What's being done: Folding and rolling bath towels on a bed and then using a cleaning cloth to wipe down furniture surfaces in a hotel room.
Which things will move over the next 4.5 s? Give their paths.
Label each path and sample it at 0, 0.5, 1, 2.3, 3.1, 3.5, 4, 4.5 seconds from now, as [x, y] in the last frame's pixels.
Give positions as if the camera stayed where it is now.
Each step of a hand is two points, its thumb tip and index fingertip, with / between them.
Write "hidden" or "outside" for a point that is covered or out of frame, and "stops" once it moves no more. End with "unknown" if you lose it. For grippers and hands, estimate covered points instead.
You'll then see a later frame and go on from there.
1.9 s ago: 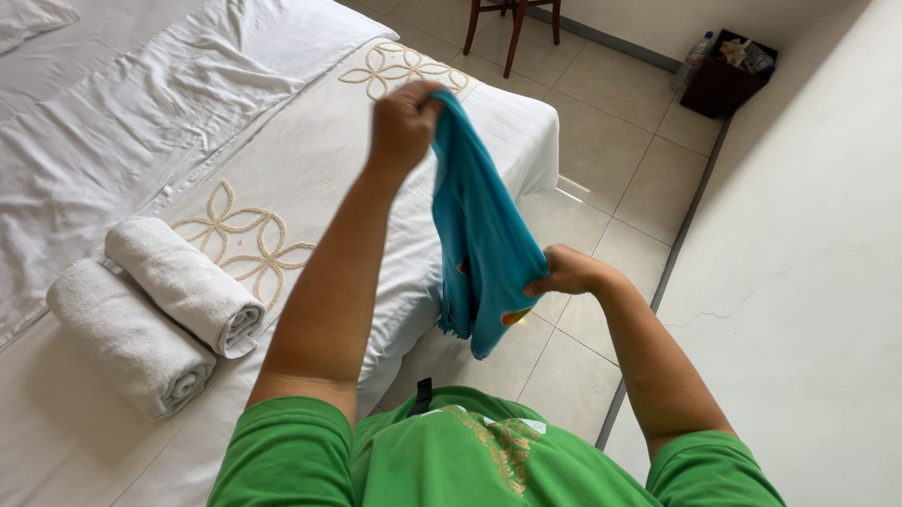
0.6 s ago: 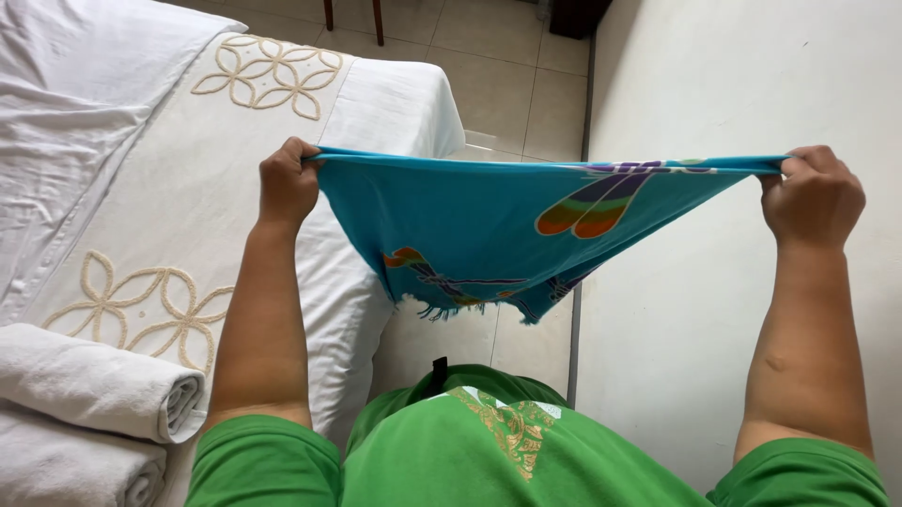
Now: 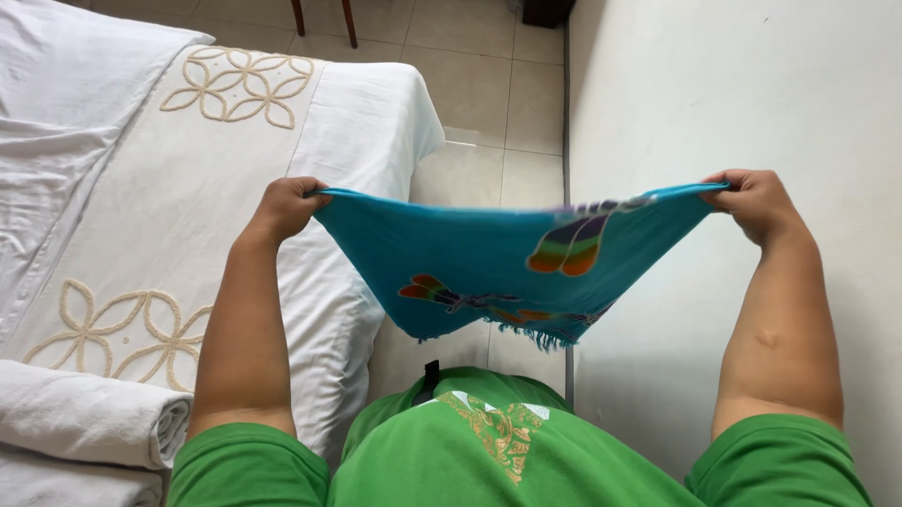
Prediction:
turquoise fringed sarong: [500, 261] [492, 265] [467, 277] [393, 212] [233, 227] outside [109, 119] [291, 215]
left hand: [327, 197]/[331, 196] [474, 195]/[478, 200] [482, 214]/[483, 200] [268, 176]/[278, 181] [88, 233]/[89, 221] outside [76, 209]/[59, 190] [365, 318]/[367, 311]
right hand: [709, 191]/[707, 190] [544, 197]/[548, 191] [491, 200]/[473, 194] [465, 114]/[461, 111] [188, 84]/[187, 98] outside [208, 35]/[206, 26] [395, 160]/[391, 165]

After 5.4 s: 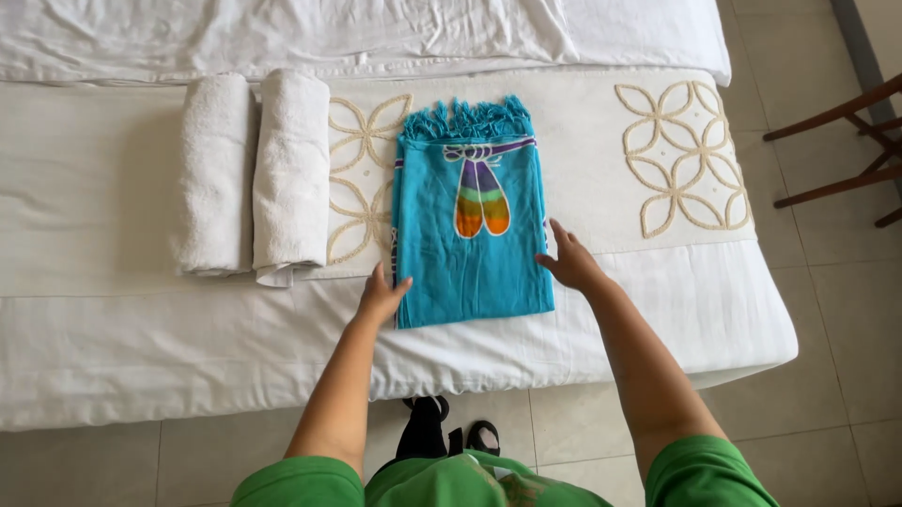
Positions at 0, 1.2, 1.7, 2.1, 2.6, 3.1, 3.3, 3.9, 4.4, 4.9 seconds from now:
turquoise fringed sarong: [472, 218] [465, 199] [466, 198] [466, 194] [469, 188] [467, 187] [467, 206] [467, 202] [470, 212] [470, 230]
left hand: [413, 280]/[379, 260] [406, 299]/[410, 296] [413, 290]/[415, 285] [408, 288]/[413, 287] [413, 258]/[413, 255] [413, 271]/[420, 264] [411, 273]/[416, 271] [417, 277]/[425, 266] [415, 270]/[422, 263] [413, 261]/[414, 256]
right hand: [536, 257]/[555, 218] [520, 284]/[519, 281] [517, 277]/[514, 271] [528, 277]/[519, 271] [519, 253]/[515, 248] [518, 254]/[513, 251] [519, 259]/[514, 262] [513, 262]/[506, 245] [514, 263]/[511, 254] [514, 249]/[512, 242]

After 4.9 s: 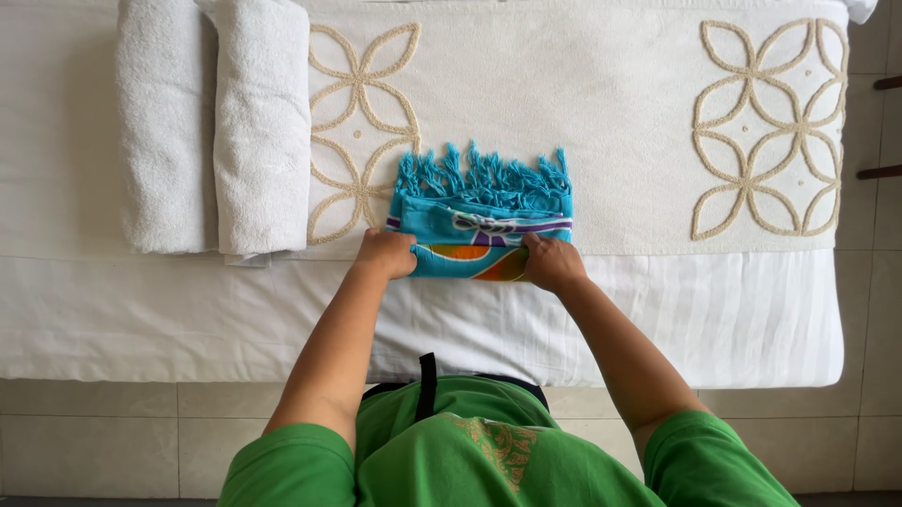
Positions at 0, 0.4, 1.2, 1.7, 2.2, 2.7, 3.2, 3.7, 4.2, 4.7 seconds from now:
turquoise fringed sarong: [479, 225] [481, 216] [397, 291] [301, 250] [148, 111] [219, 116] stops
left hand: [409, 257]/[412, 247] [402, 232]/[401, 220] [408, 312]/[396, 257] [281, 371]/[303, 251] [118, 225]/[95, 161] [98, 136]/[97, 120] [136, 179]/[97, 135] [534, 280]/[504, 246] outside outside
right hand: [530, 254]/[528, 243] [498, 261]/[477, 242] [444, 306]/[432, 260] [290, 141]/[278, 110] outside [280, 89]/[295, 102] [313, 193]/[331, 160] [670, 361]/[709, 347] outside outside

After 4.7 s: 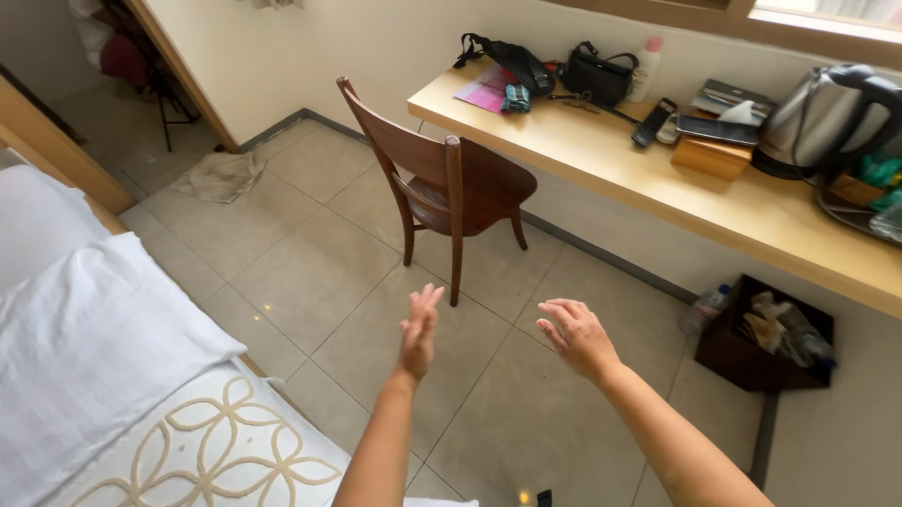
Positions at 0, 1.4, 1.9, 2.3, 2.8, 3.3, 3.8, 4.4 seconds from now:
teal and black plaid cloth: [516, 97] [565, 6] outside outside hidden hidden hidden hidden
left hand: [427, 309]/[442, 287] [463, 255]/[457, 254] outside outside unknown
right hand: [540, 323]/[541, 308] [517, 63]/[527, 61] outside outside unknown

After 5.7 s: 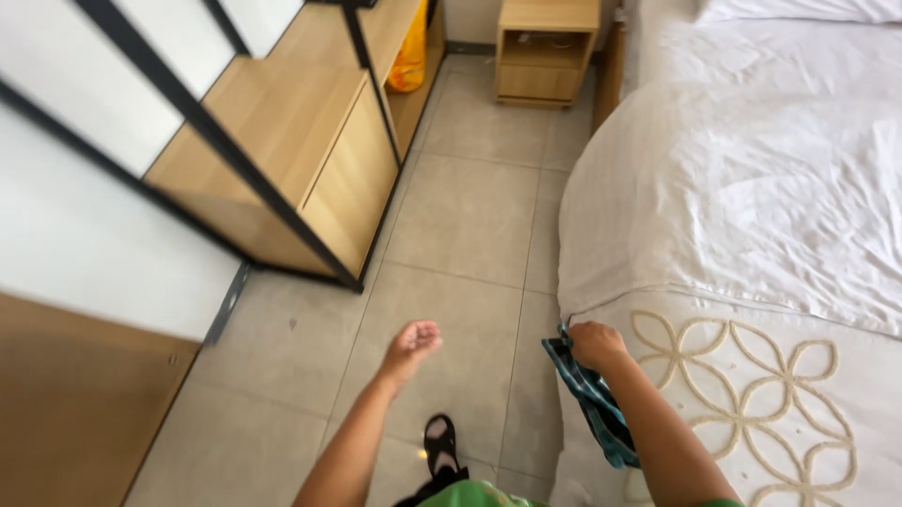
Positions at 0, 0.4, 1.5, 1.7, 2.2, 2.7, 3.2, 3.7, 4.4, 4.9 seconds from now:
teal and black plaid cloth: [592, 401] [523, 210] outside outside outside outside [535, 1] [538, 0] [538, 13] [535, 13]
left hand: [439, 340]/[435, 326] [514, 233]/[531, 181] outside outside outside [524, 11]/[526, 5] [522, 2]/outside [529, 10]/[532, 1] [522, 24]/[531, 8] [517, 23]/[531, 6]
right hand: [577, 346]/[566, 336] [546, 197]/[538, 185] outside outside outside [548, 11]/outside outside outside outside outside

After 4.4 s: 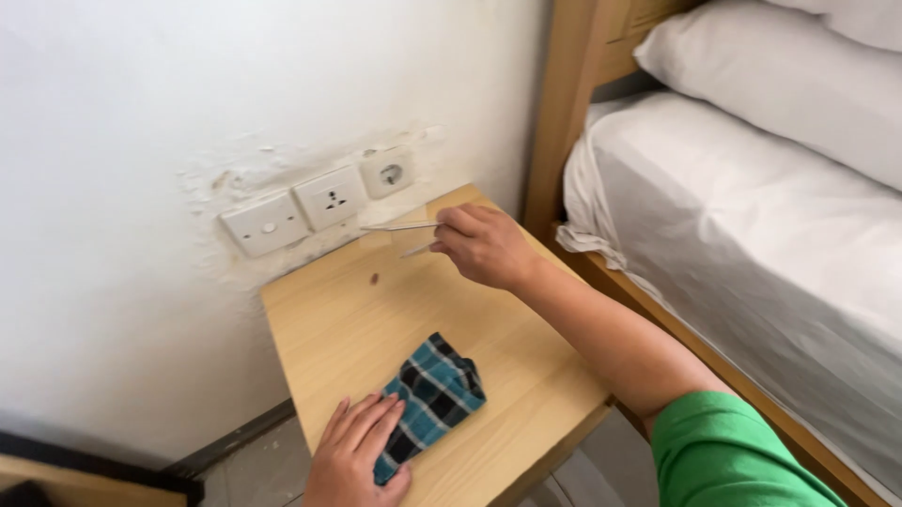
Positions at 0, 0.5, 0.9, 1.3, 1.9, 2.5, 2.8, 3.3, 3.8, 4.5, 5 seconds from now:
teal and black plaid cloth: [427, 399] [416, 401] [416, 397] [418, 394] [428, 395] [422, 326] [453, 268] [433, 277] [493, 210] [313, 295] [379, 249]
acrylic QR code sign: [399, 230] [746, 152] [722, 173] [677, 155] [678, 164] stops
small white card stand: [420, 249] [775, 211] [775, 211] [775, 211] [775, 211] hidden hidden hidden hidden hidden hidden
left hand: [402, 466]/[399, 401] [382, 466]/[395, 402] [388, 457]/[393, 399] [386, 455]/[391, 403] [412, 453]/[403, 400] [359, 410]/[340, 363] [380, 291]/[356, 273] [374, 285]/[371, 283] [282, 326]/[281, 321] [234, 395]/[231, 389] [233, 397]/[230, 391]
right hand: [434, 253]/[444, 245] [704, 211]/[694, 170] [658, 227]/[663, 190] [656, 202]/[636, 185] [471, 379]/[443, 331] [443, 361]/[420, 322] [455, 304]/[445, 267] [441, 305]/[425, 270] [474, 225]/[488, 200] [332, 320]/[325, 289] [386, 272]/[391, 243]

